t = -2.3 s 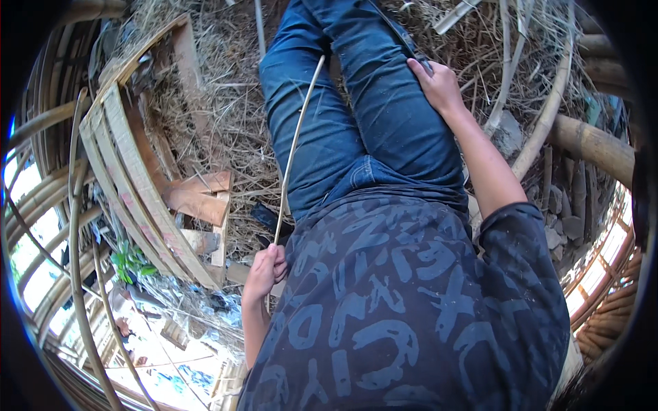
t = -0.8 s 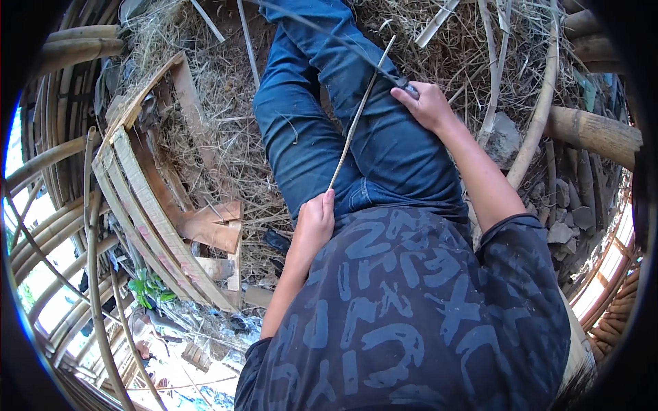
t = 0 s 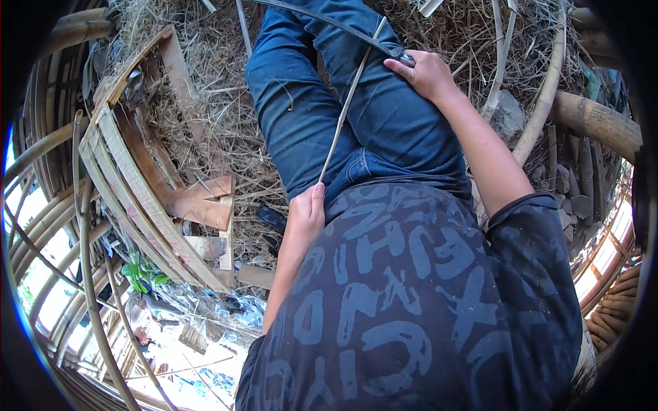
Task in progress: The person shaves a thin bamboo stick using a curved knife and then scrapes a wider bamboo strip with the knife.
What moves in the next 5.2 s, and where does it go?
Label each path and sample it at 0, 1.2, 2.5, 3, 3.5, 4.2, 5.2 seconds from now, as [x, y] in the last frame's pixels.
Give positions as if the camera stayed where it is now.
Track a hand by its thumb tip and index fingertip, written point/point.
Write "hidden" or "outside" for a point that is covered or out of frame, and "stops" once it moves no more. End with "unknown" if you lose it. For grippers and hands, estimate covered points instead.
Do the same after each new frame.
curved knife: [347, 30] outside [387, 4] [388, 12] [384, 16] [381, 3] outside
thin bamboo stick: [343, 113] [329, 61] [312, 118] [312, 118] [312, 118] [321, 61] [342, 65]
left hand: [318, 184]/[318, 199] [318, 145]/[289, 112] outside/[481, 226] outside/[513, 361] unknown
right hand: [385, 63]/[404, 65] [431, 62]/[438, 89] [408, 61]/[419, 81] [403, 63]/[415, 82] [402, 59]/[417, 79] [403, 61]/[415, 81] [411, 98]/[425, 106]

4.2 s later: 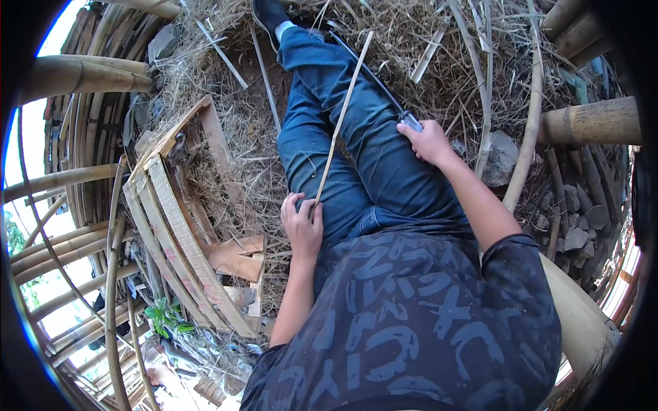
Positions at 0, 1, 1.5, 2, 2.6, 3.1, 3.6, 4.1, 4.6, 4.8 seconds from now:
curved knife: [376, 80] [395, 60] [352, 103] [471, 108] [418, 97] [296, 81] [311, 72] [386, 15] [506, 67] [489, 54]
thin bamboo stick: [335, 136] [347, 139] [330, 225] [331, 233] [385, 92] [279, 32] [292, 14] outside stops
left hand: [319, 206]/[311, 200] [330, 202]/[337, 223] [337, 229]/[336, 235] [339, 231]/[337, 232] [350, 173]/[344, 204] [257, 154]/[271, 175] [305, 48]/[285, 22] [410, 94]/[408, 68] [423, 93]/[418, 75] [427, 95]/[422, 77]
right hand: [399, 127]/[412, 143] [402, 158]/[416, 162] [378, 197]/[394, 199] [430, 245]/[446, 246] [420, 150]/[429, 144] [398, 150]/[409, 137] [408, 155]/[419, 142] [439, 129]/[436, 122] [481, 115]/[489, 119] [474, 108]/[487, 112]

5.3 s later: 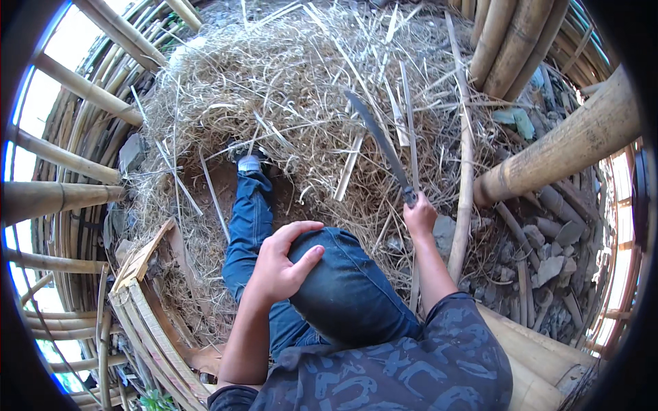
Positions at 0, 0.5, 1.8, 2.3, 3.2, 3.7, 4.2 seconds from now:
curved knife: [385, 146] [413, 124] [419, 127] [394, 135] [393, 154] [363, 111] [205, 231]
wider bamboo strip: [368, 98] [342, 114] [69, 120] [65, 167] [152, 283] [202, 296] [205, 280]
left hand: [319, 249]/[318, 227] [320, 243]/[310, 219] [84, 189]/[90, 194] [61, 243]/[62, 252] [210, 352]/[209, 357] [285, 337]/[276, 341] [301, 348]/[308, 350]
right hand: [407, 202]/[415, 197] [388, 198]/[394, 189] [373, 222]/[382, 202] [365, 232]/[370, 212] [371, 226]/[377, 206] [354, 242]/[368, 226] [315, 290]/[326, 265]

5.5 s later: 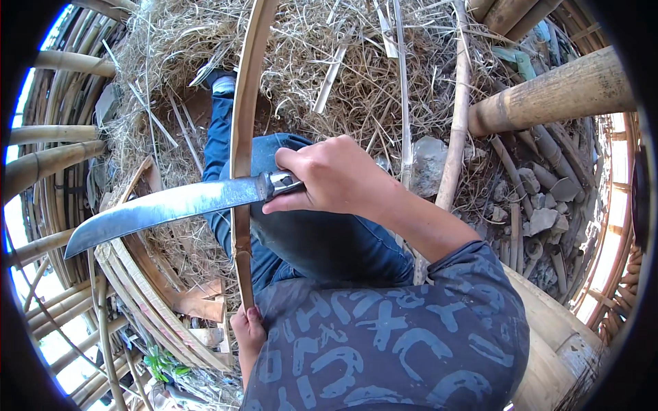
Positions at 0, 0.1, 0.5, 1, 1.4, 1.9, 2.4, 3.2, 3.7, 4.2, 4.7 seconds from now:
curved knife: [195, 199] [192, 202] [178, 187] [178, 99] [173, 140] [193, 193] [213, 124] [217, 189] [217, 150] [218, 132] [227, 127]
wider bamboo strip: [242, 139] [237, 142] [258, 134] [252, 99] [257, 105] [278, 123] [278, 119] [288, 111] [297, 103] [303, 122] [308, 128]
left hand: [249, 305]/[258, 317] [251, 308]/[258, 318] [260, 324]/[264, 327] [261, 286]/[265, 288] [257, 279]/[260, 282] [262, 291]/[262, 296] [266, 298]/[265, 299] [264, 300]/[262, 303] [268, 299]/[263, 304] [265, 306]/[262, 309] [266, 308]/[263, 311]
right hand: [275, 212]/[302, 171] [268, 213]/[297, 172] [272, 201]/[300, 166] [277, 165]/[301, 145] [281, 178]/[306, 151] [286, 194]/[310, 148] [309, 139]/[359, 102] [297, 179]/[332, 128] [311, 155]/[352, 111] [315, 136]/[365, 100] [326, 138]/[375, 107]

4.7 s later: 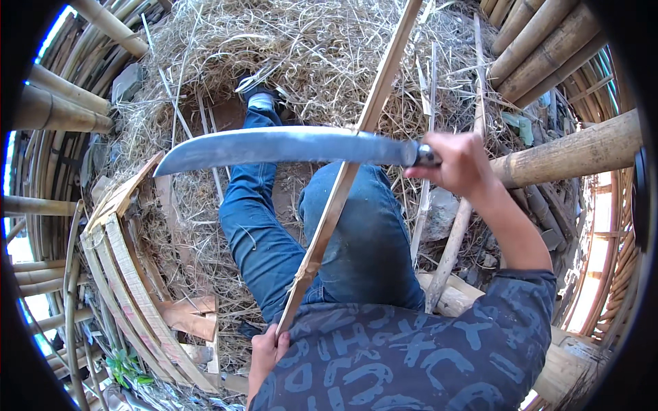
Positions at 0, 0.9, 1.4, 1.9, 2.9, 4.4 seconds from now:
curved knife: [303, 146] [308, 162] [288, 162] [295, 166] [312, 190] [315, 179]
wider bamboo strip: [352, 164] [347, 156] [346, 155] [342, 152] [389, 153] [356, 146]
left hand: [287, 331]/[281, 335] [282, 341]/[279, 344] [284, 339]/[280, 342] [280, 341]/[280, 344] [283, 349]/[277, 356] [281, 351]/[282, 353]
right hand: [402, 178]/[437, 159] [409, 185]/[439, 163] [394, 192]/[425, 170] [399, 189]/[434, 167] [412, 183]/[445, 155] [412, 186]/[442, 162]

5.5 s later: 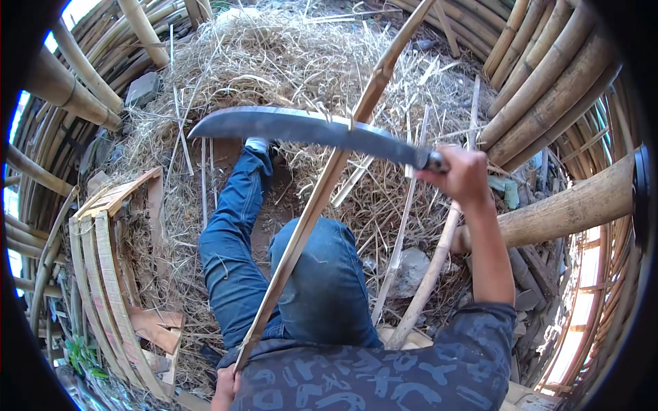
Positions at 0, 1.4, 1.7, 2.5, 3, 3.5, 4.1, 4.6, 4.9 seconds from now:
curved knife: [319, 129] [311, 190] [323, 108] [310, 116] [350, 59] [311, 106] [437, 22] [361, 106] [354, 115]
wider bamboo strip: [329, 177] [320, 161] [322, 158] [317, 170] [324, 172] [310, 180] [313, 182] [287, 191] [283, 222]
left hand: [239, 371]/[239, 372] [243, 369]/[243, 370] [243, 362]/[245, 364] [244, 365]/[249, 366] [246, 364]/[249, 367] [247, 363]/[249, 363] [244, 359]/[246, 363] [235, 355]/[239, 365] [223, 358]/[216, 358]
right hand: [412, 174]/[441, 170] [393, 191]/[421, 166] [410, 161]/[436, 154] [399, 145]/[434, 130] [418, 96]/[445, 103] [391, 125]/[424, 109] [462, 71]/[481, 88] [355, 181]/[360, 198] [346, 185]/[352, 204]

